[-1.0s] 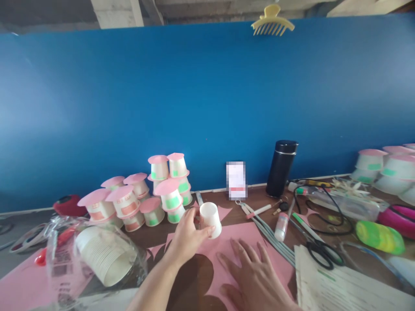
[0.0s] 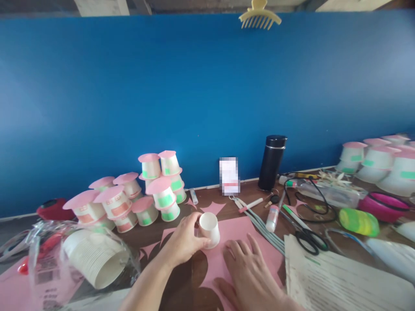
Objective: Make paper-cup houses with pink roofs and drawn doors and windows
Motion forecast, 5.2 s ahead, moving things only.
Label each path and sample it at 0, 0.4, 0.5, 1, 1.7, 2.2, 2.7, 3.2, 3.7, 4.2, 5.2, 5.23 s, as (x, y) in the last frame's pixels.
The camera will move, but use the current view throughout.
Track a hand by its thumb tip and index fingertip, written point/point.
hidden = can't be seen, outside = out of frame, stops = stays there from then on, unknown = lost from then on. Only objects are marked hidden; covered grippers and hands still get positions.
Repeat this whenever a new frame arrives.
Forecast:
white marker with pink end: (254, 203) (254, 203) (254, 203) (254, 203) (254, 203) (254, 203) (254, 203) (249, 206) (241, 199) (239, 222) (216, 237) (217, 237)
pink marker cap: (243, 209) (243, 209) (243, 209) (243, 209) (243, 209) (243, 209) (243, 210) (242, 210) (243, 184) (246, 200) (208, 223) (208, 223)
left hand: (207, 239)/(207, 220) (207, 240)/(208, 220) (208, 241)/(207, 217) (211, 229)/(208, 209) (210, 231)/(210, 214) (209, 232)/(210, 214) (209, 230)/(211, 216) (209, 231)/(208, 213) (209, 230)/(210, 215) (211, 230)/(211, 215) (213, 217)/(214, 227) (212, 216)/(213, 230)
right hand: (219, 274)/(222, 255) (219, 274)/(222, 256) (220, 274)/(221, 256) (219, 275)/(222, 253) (221, 276)/(222, 253) (228, 256)/(223, 249) (251, 214)/(245, 218) (249, 205)/(248, 199) (242, 200)/(238, 201) (238, 220)/(236, 218) (219, 245)/(220, 256) (219, 246)/(220, 258)

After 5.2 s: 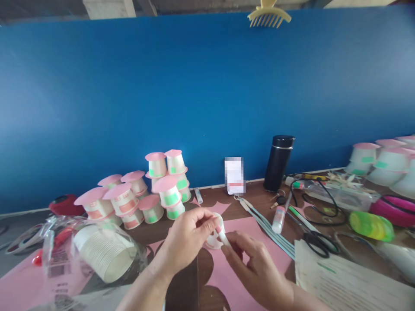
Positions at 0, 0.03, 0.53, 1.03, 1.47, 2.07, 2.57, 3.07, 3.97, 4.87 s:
white marker with pink end: (222, 236) (223, 236) (226, 243) (235, 226) (232, 227) (236, 223) (238, 212) (256, 225) (232, 252) (228, 250)
pink marker cap: (215, 222) (215, 222) (209, 239) (203, 255) (198, 268) stops
left hand: (220, 216)/(220, 226) (219, 215)/(219, 229) (181, 190)/(184, 199) (201, 283)/(202, 284) (198, 226)/(199, 229) (225, 230)/(220, 209) (221, 228)/(222, 222) (220, 229)/(221, 218) stops
right hand: (225, 244)/(226, 256) (225, 245)/(227, 258) (228, 246)/(227, 254) (237, 230)/(234, 237) (235, 237)/(229, 234) (241, 230)/(234, 216) (243, 228)/(235, 217) (256, 243)/(252, 202) (222, 251)/(219, 255) (225, 251)/(215, 246)

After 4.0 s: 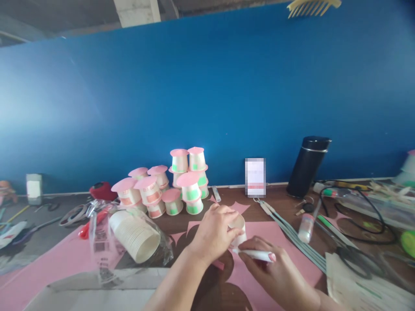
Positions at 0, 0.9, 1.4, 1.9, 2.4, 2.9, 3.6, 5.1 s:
white marker with pink end: (255, 255) (250, 252) (250, 251) (250, 251) (252, 250) (257, 246) (261, 240) (266, 233)
right hand: (244, 252)/(241, 255) (246, 253)/(235, 246) (247, 254)/(236, 248) (248, 254)/(238, 247) (250, 253)/(240, 248) (254, 250)/(246, 250) (258, 246)/(260, 256) (263, 238)/(275, 245)

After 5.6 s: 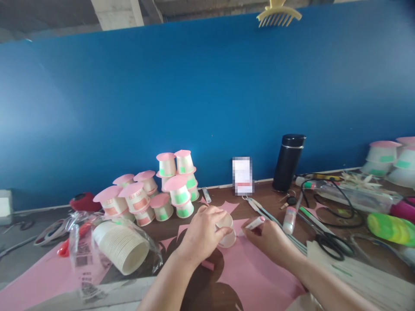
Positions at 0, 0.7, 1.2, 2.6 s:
right hand: (249, 229)/(257, 238) (245, 223)/(256, 236) (245, 221)/(255, 234) (244, 221)/(248, 237)

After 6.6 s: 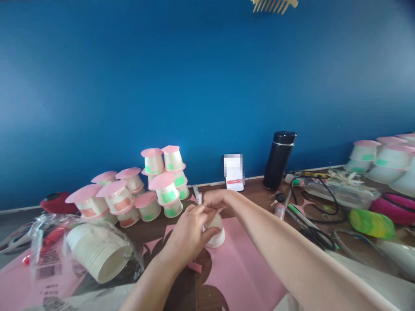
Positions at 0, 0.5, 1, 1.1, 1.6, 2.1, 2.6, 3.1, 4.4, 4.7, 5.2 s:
white marker with pink end: (200, 200) (199, 200) (197, 201) (200, 195) (261, 244) (217, 252) (216, 252) (215, 251) (230, 259) (253, 260) (258, 245)
left hand: (219, 226)/(221, 214) (217, 227)/(220, 213) (217, 227)/(220, 217) (218, 227)/(219, 219) (218, 227)/(219, 218) (218, 227)/(219, 222) (218, 226)/(217, 221) (218, 227)/(218, 220) (219, 226)/(218, 217) stops

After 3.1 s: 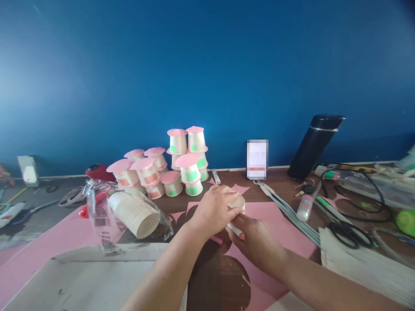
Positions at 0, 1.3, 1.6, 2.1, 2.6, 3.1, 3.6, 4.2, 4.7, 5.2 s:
white paper cup: (238, 206) (238, 210) (237, 211) (238, 211) (239, 211) (239, 211) (220, 182) (214, 177) stops
white marker with pink end: (235, 230) (252, 238) (281, 242) (286, 229) (279, 226) (278, 227) (279, 227) (276, 229) (278, 230) (288, 237)
pink marker cap: (217, 239) (217, 239) (217, 239) (217, 239) (217, 239) (217, 239) (217, 239) (217, 239) (227, 228) (237, 217)
left hand: (241, 208)/(241, 202) (243, 208)/(241, 200) (243, 208)/(241, 200) (246, 208)/(243, 199) (247, 209)/(245, 197) (244, 208)/(243, 193) (217, 183)/(215, 168) (215, 193)/(221, 190) (216, 241)/(221, 245) (234, 222)/(238, 220)
right hand: (233, 230)/(226, 225) (246, 236)/(237, 233) (266, 238)/(254, 229) (273, 226)/(268, 211) (267, 225)/(264, 210) (268, 227)/(263, 211) (269, 227)/(263, 212) (266, 227)/(260, 214) (269, 228)/(260, 216) (282, 231)/(265, 225)

